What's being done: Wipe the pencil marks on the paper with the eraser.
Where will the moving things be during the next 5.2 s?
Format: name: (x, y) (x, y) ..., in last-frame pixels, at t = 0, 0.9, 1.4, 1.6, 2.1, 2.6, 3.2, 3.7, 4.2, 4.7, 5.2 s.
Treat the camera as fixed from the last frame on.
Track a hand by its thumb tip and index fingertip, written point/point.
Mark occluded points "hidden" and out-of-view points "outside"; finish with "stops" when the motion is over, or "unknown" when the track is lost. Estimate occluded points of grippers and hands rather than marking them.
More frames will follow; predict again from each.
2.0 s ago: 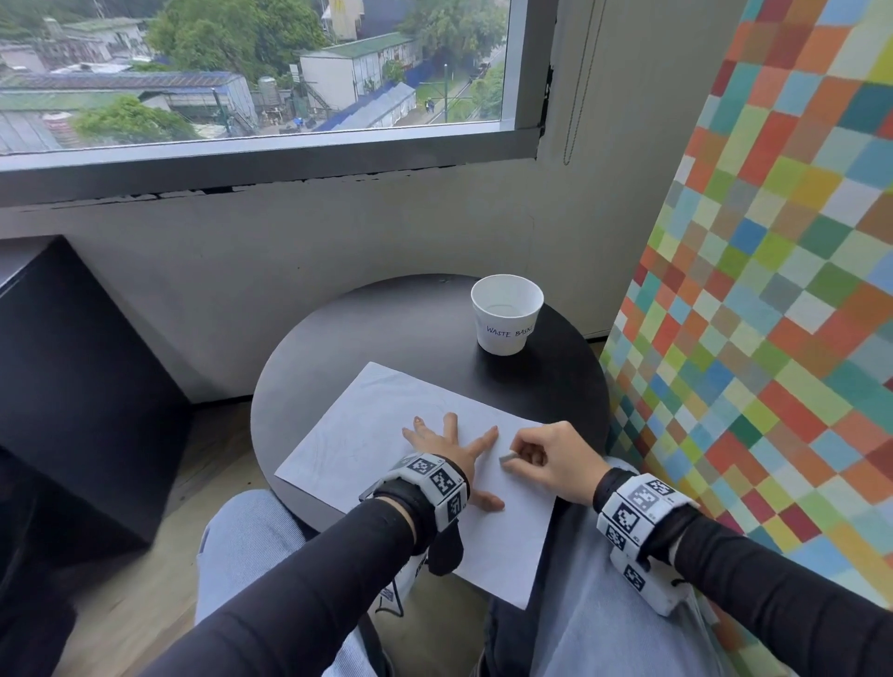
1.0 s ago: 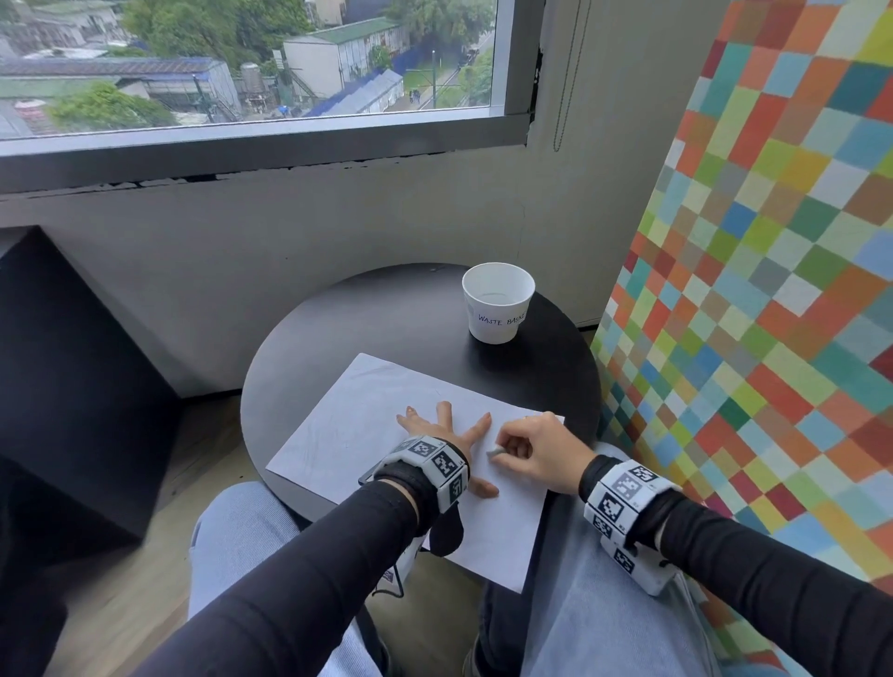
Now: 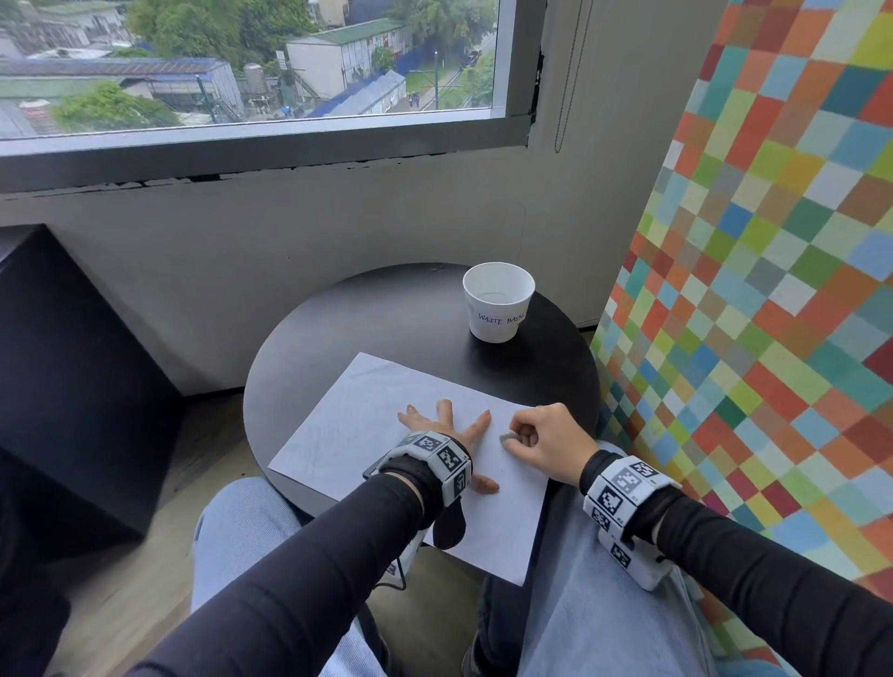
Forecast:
white sheet of paper: (421, 456) (422, 458) (421, 458) (422, 458) (422, 457) (423, 473) stops
small grey-white eraser: (508, 437) (510, 451) (507, 458) (513, 441) (504, 453) (502, 432) (503, 428) (492, 447) (500, 424) (498, 438) (487, 456)
left hand: (495, 486)/(483, 408) (497, 486)/(483, 408) (496, 487)/(482, 408) (497, 486)/(483, 407) (496, 488)/(484, 410) (495, 502)/(471, 415) stops
right hand: (504, 441)/(516, 448) (508, 450)/(523, 456) (504, 458)/(517, 462) (507, 450)/(520, 454) (502, 452)/(515, 457) (498, 435)/(507, 435) (497, 433)/(507, 434) (490, 448)/(498, 444) (495, 431)/(505, 433) (495, 440)/(504, 441) (485, 456)/(495, 456)

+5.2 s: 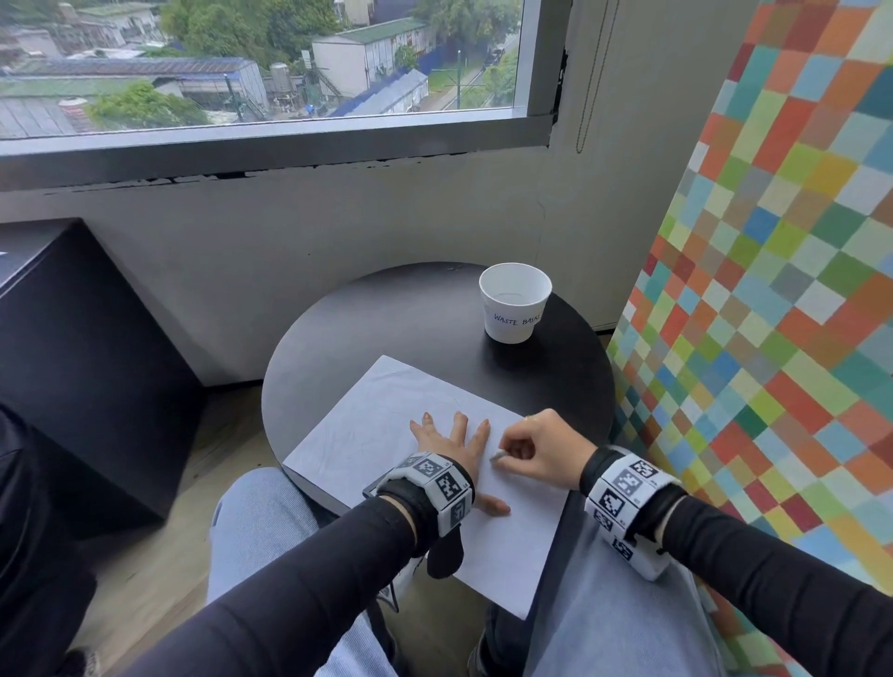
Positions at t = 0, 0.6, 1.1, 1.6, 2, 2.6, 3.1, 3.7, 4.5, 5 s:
small grey-white eraser: (498, 456) (497, 446) (494, 444) (489, 454) (487, 465) (493, 468) (481, 488) (475, 476) (510, 473) (514, 452)
left hand: (506, 506)/(481, 415) (506, 508)/(464, 413) (475, 529)/(466, 412) (476, 528)/(466, 410) (478, 527)/(463, 409) (478, 527)/(463, 407) (478, 527)/(462, 408) (476, 529)/(462, 411) (503, 513)/(482, 419) (483, 518)/(486, 415)
right hand: (496, 456)/(506, 457) (492, 452)/(505, 455) (488, 458)/(498, 460) (485, 458)/(496, 458) (483, 466)/(497, 469) (488, 469)/(503, 472) (478, 478)/(491, 478) (474, 468)/(483, 467) (504, 474)/(517, 474) (508, 454)/(523, 455)

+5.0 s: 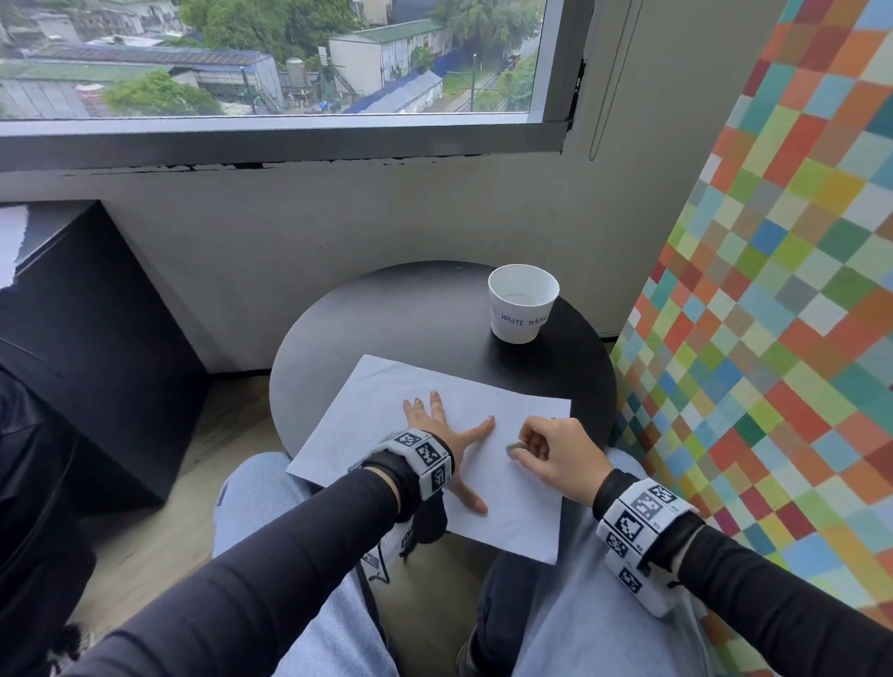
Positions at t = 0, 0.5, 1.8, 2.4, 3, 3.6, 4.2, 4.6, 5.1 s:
white sheet of paper: (438, 451) (430, 436) stops
small grey-white eraser: (516, 448) (502, 471) (524, 442) (504, 451) (492, 478) (489, 475) (493, 467) (490, 465) (487, 457)
right hand: (510, 450)/(524, 451) (503, 462)/(517, 463) (516, 447)/(529, 451) (497, 456)/(509, 457) (491, 471)/(502, 472) (489, 470)/(500, 471) (492, 472)/(502, 473) (488, 472)/(501, 475) (491, 451)/(506, 455)

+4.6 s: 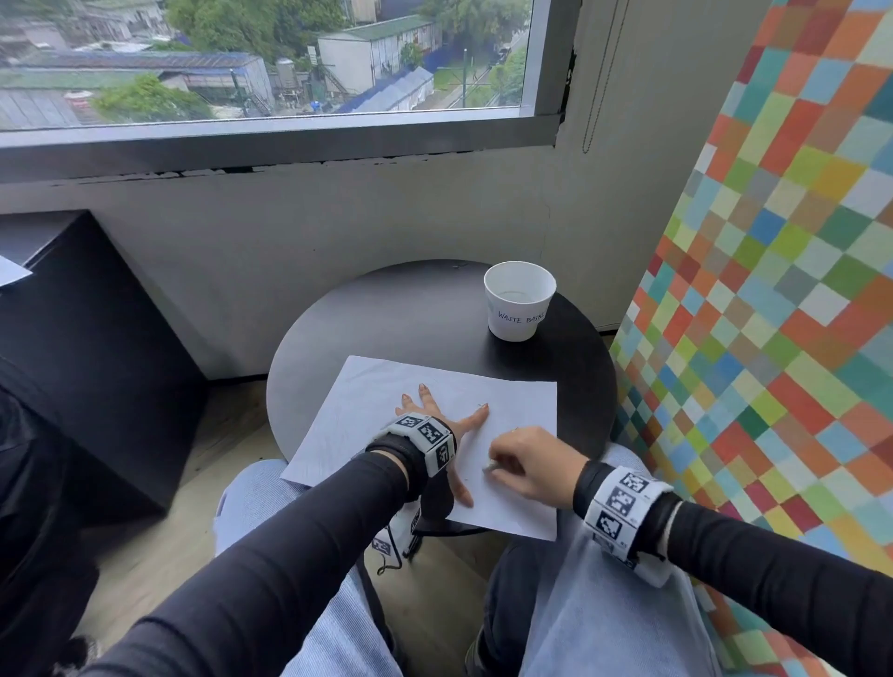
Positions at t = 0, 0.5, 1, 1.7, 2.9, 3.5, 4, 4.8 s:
white sheet of paper: (428, 441) (428, 442) (429, 442) (429, 440) (428, 442) (429, 439) (428, 438) (421, 423)
small grey-white eraser: (491, 466) (488, 458) (479, 480) (478, 475) (465, 466) (474, 477) (501, 429) (538, 444)
left hand: (468, 508)/(483, 403) (473, 504)/(477, 400) (468, 506)/(481, 403) (471, 506)/(477, 399) (470, 506)/(472, 399) (471, 504)/(470, 397) (470, 502)/(471, 397) (468, 475)/(463, 384)
right hand: (489, 473)/(502, 476) (492, 452)/(507, 455) (479, 479)/(496, 481) (482, 463)/(497, 466) (471, 462)/(486, 466) (474, 469)/(490, 471) (496, 431)/(513, 435) (536, 447)/(539, 446)

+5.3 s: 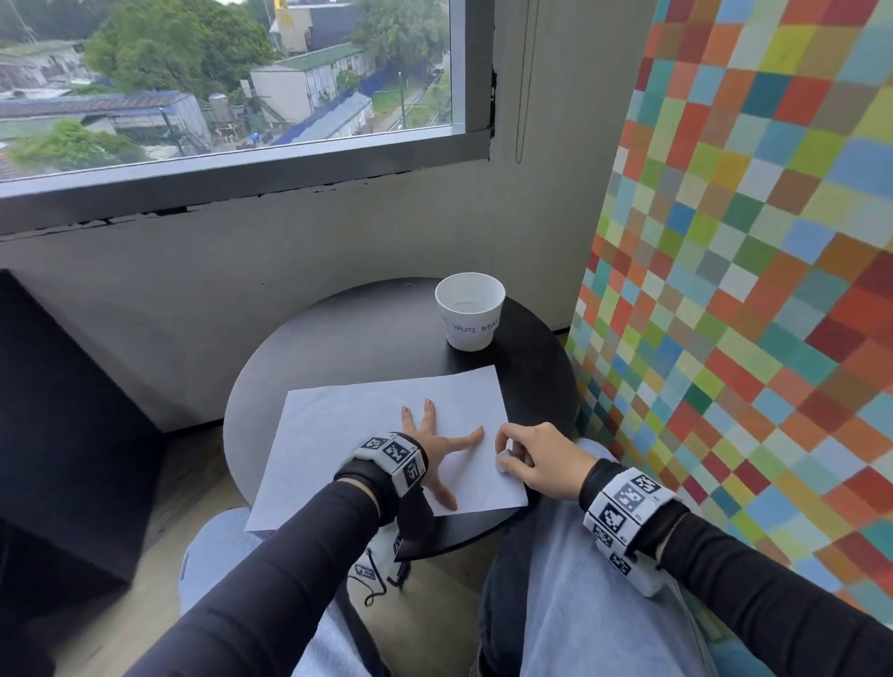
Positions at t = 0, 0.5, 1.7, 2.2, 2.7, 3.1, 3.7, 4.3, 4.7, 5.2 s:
small grey-white eraser: (504, 458) (486, 486) (502, 443) (481, 478) (482, 470) (477, 471) (481, 456) (478, 450) (468, 474) (476, 451)
right hand: (499, 459)/(500, 457) (483, 488)/(482, 487) (498, 444)/(503, 442) (483, 472)/(488, 471) (482, 471)/(485, 468) (476, 470)/(478, 466) (477, 462)/(479, 460) (472, 457)/(474, 454) (466, 476)/(466, 472) (469, 464)/(471, 458)

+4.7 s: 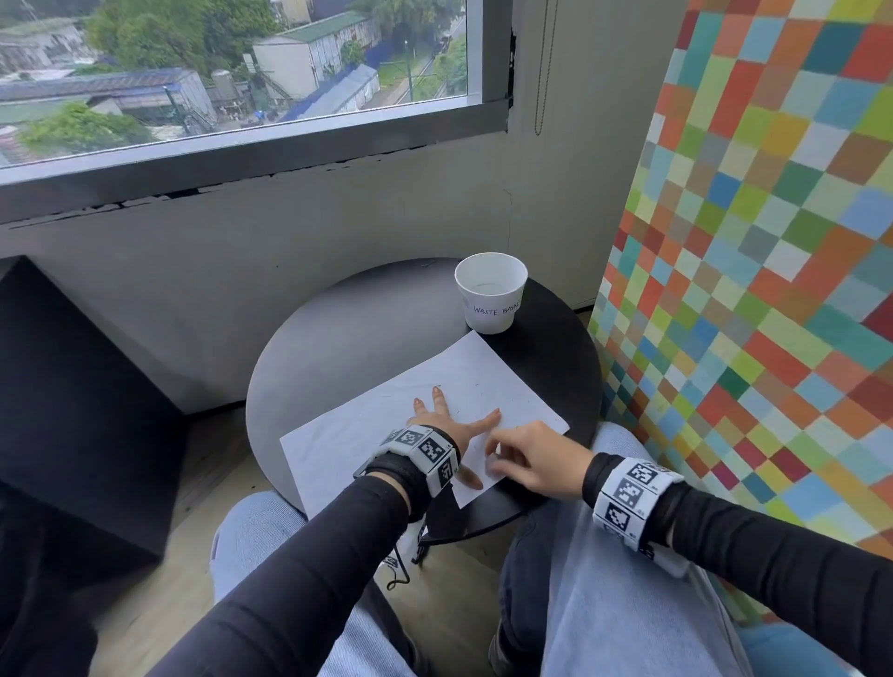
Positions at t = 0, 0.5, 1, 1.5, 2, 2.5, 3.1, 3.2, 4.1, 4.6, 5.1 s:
white sheet of paper: (416, 441) (416, 441) (416, 443) (416, 443) (416, 442) (416, 442) (417, 444) (416, 444) (417, 446) (417, 451) (422, 459)
small grey-white eraser: (493, 459) (500, 435) (499, 439) (493, 431) (488, 445) (486, 457) (471, 461) (482, 433) (482, 432) (530, 421) (527, 422)
left hand: (480, 488)/(495, 411) (478, 488)/(492, 409) (477, 489)/(488, 407) (477, 489)/(485, 409) (477, 489)/(485, 408) (478, 490)/(481, 406) (479, 494)/(469, 400) (480, 493)/(470, 401) (481, 493)/(467, 400) (499, 479)/(461, 397) (494, 467)/(445, 401)
right hand: (491, 461)/(491, 456) (493, 448)/(495, 442) (492, 447)/(492, 436) (487, 442)/(486, 435) (484, 448)/(485, 445) (485, 452)/(485, 449) (476, 454)/(476, 451) (478, 442)/(480, 438) (477, 445)/(479, 439) (526, 420)/(531, 421) (522, 426)/(527, 426)

